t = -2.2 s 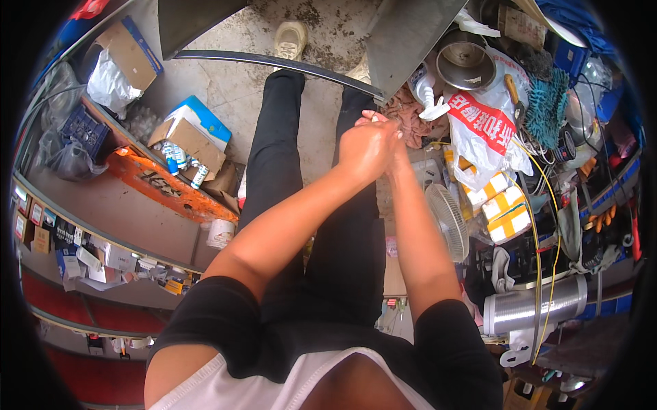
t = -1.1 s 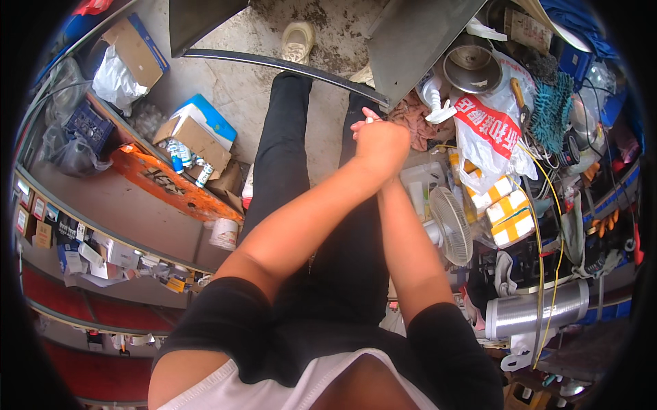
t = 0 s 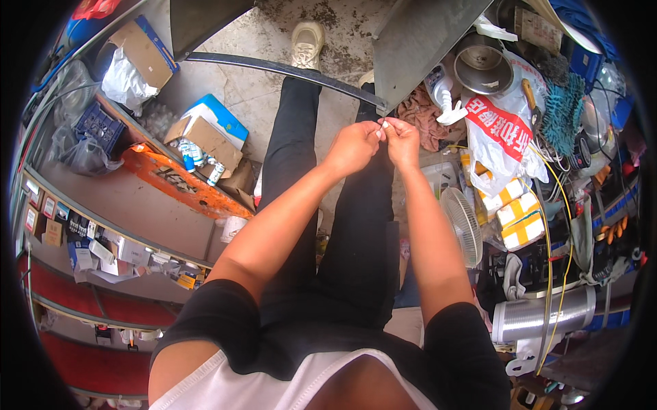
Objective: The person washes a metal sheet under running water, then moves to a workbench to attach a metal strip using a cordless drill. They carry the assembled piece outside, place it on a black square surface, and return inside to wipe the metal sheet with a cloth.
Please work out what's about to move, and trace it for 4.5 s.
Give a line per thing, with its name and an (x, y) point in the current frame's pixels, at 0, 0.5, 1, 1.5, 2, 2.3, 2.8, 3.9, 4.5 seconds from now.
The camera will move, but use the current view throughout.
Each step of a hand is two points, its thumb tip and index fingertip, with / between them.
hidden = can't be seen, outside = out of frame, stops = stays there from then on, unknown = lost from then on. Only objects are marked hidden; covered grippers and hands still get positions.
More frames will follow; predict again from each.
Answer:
narrow dark metal strip: (291, 71) (291, 71) (291, 71) (291, 71) (291, 71) (291, 71) (291, 71) (291, 71) (254, 82)
thin metal wire: (384, 119) (382, 124) (380, 130) (364, 116) (361, 96) (356, 95) (365, 68) hidden (357, 170)
left hand: (380, 132)/(381, 139) (385, 150)/(381, 147) (363, 135)/(356, 122) (355, 119)/(352, 122) (357, 62)/(359, 61) (350, 66)/(348, 64) (360, 47)/(353, 51) (384, 74)/(384, 70) (253, 77)/(248, 66)
right hand: (383, 121)/(379, 119) (360, 128)/(352, 125) (355, 151)/(349, 145) (379, 121)/(373, 117) (360, 124)/(353, 122) (350, 125)/(342, 121) (349, 105)/(341, 97) (442, 109)/(440, 89) (365, 128)/(364, 116)

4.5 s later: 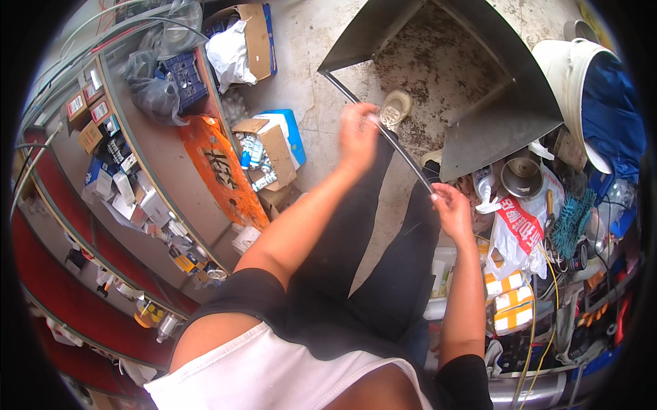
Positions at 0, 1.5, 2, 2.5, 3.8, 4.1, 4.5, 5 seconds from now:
narrow dark metal strip: (383, 129) (376, 127) (374, 127) (385, 137) (335, 89) (346, 93) (329, 82) (351, 81)
left hand: (373, 123)/(371, 112) (333, 79)/(337, 88) (341, 90)/(352, 95) (379, 115)/(380, 124) (335, 73)/(343, 77) (345, 76)/(352, 78) (333, 68)/(340, 71) (347, 63)/(355, 67)
right hand: (433, 196)/(434, 187) (432, 211)/(434, 195) (424, 208)/(428, 191) (523, 284)/(518, 286) unknown

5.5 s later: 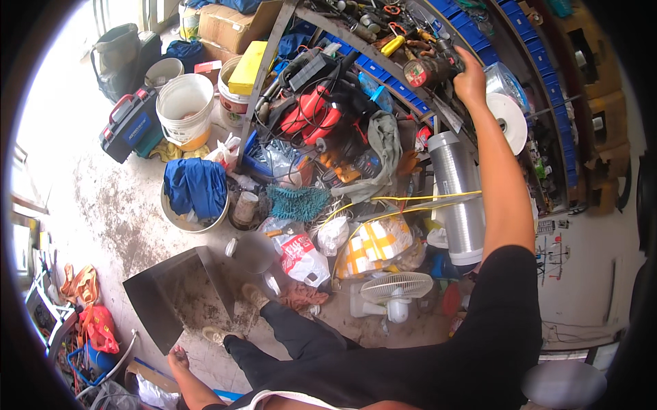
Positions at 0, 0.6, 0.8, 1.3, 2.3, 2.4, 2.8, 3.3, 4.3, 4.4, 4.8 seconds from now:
narrow dark metal strip: (178, 352) (181, 354) (184, 353) (200, 365) (213, 339) (213, 341) (219, 342) stops
cordless drill with long bit: (435, 68) (484, 66) (511, 92) (226, 212) (177, 296) (174, 297) (175, 305) (175, 307) (168, 309) stops
left hand: (172, 349)/(174, 347) (173, 347)/(175, 345) (174, 348)/(177, 345) (188, 360)/(192, 358) (183, 350)/(188, 349) stops
right hand: (459, 70)/(456, 50) (486, 60)/(473, 65) (527, 85)/(496, 73) (220, 180)/(203, 208) (181, 306)/(185, 301) (179, 307)/(183, 302) (179, 314)/(185, 311) (179, 316)/(184, 312) stops

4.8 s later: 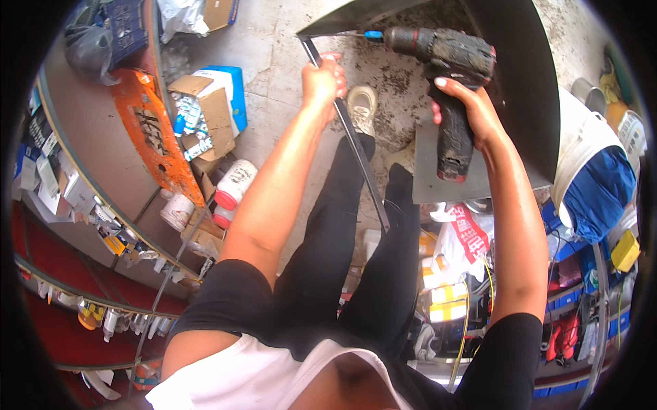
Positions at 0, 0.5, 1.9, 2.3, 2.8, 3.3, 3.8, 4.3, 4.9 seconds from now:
narrow dark metal strip: (350, 130) (350, 132) (333, 113) (334, 101) (370, 127) stops
cordless drill with long bit: (457, 68) (474, 108) (570, 274) (508, 298) (449, 267) (446, 268) (475, 271) (495, 258) (494, 255)
black drill battery: hidden hidden hidden hidden (503, 141) (480, 88) (460, 244) (469, 283) (466, 292)
left hand: (333, 58)/(340, 58) (334, 55)/(341, 54) (312, 36)/(320, 34) (313, 45)/(292, 39) (474, 167)/(467, 152) (481, 108)/(468, 92) (452, 244)/(444, 223) (432, 274)/(481, 266) (434, 284)/(462, 306)
right hand: (438, 81)/(433, 89) (451, 130)/(446, 119) (565, 252)/(572, 241) (503, 290)/(506, 273) (444, 261)/(446, 247) (436, 271)/(440, 253) (477, 265)/(476, 254) (498, 244)/(492, 240) (496, 239)/(488, 235)

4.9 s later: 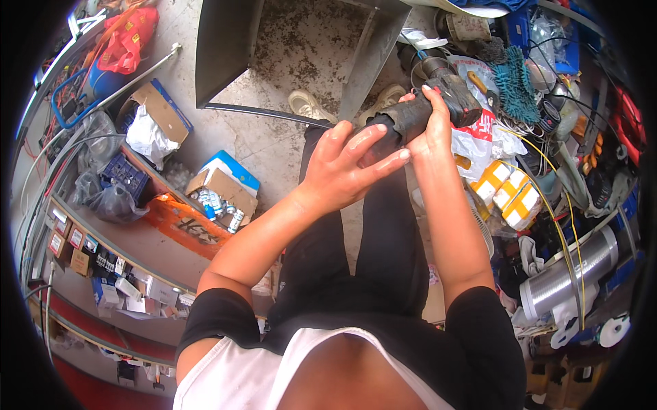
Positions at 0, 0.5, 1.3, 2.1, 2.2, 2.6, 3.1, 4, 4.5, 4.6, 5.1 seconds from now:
narrow dark metal strip: (275, 114) (275, 114) (275, 114) (275, 122) (274, 122) (272, 121) (269, 127) (274, 130) (266, 137) (268, 137) (272, 132)
cordless drill with long bit: (443, 100) (467, 124) (352, 58) (272, 40) (273, 39) (277, 44) (269, 42) (283, 54) (283, 46) (285, 48) (290, 61)
left hand: (375, 162)/(406, 156) (403, 203)/(404, 168) (240, 130)/(238, 128) (232, 98)/(237, 93) stops
right hand: (424, 87)/(420, 92) (446, 115)/(433, 112) (342, 102)/(332, 93) (275, 57)/(279, 64) (276, 57)/(280, 64) (281, 62)/(282, 69) (275, 62)/(279, 66) (287, 78)/(288, 79) (289, 66)/(287, 71) (287, 70)/(289, 75) (292, 84)/(293, 86)

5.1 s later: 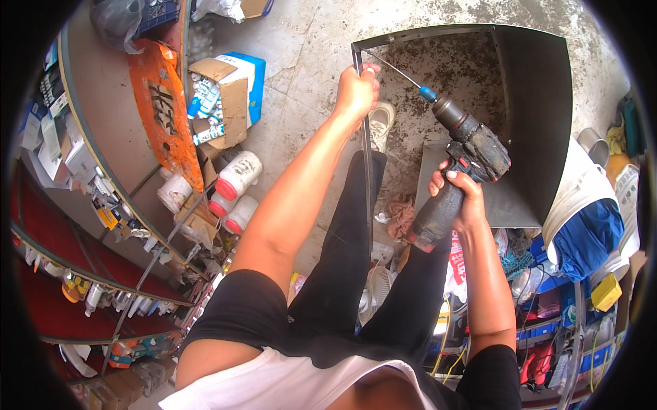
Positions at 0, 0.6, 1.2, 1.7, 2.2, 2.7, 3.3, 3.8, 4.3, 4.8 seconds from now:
narrow dark metal strip: (368, 154) (363, 156) (372, 129) (387, 114) (314, 159) hidden hidden hidden (504, 398) (497, 389)
cordless drill with long bit: (473, 156) (481, 167) (491, 219) (496, 254) (498, 289) outside outside hidden hidden hidden
left hand: (373, 72)/(379, 72) (371, 78)/(377, 77) (365, 62)/(351, 63) (365, 46)/(359, 47) (359, 79)/(349, 51) outside unknown
right hand: (451, 173)/(443, 166) (461, 186)/(448, 172) (470, 237)/(459, 219) unknown

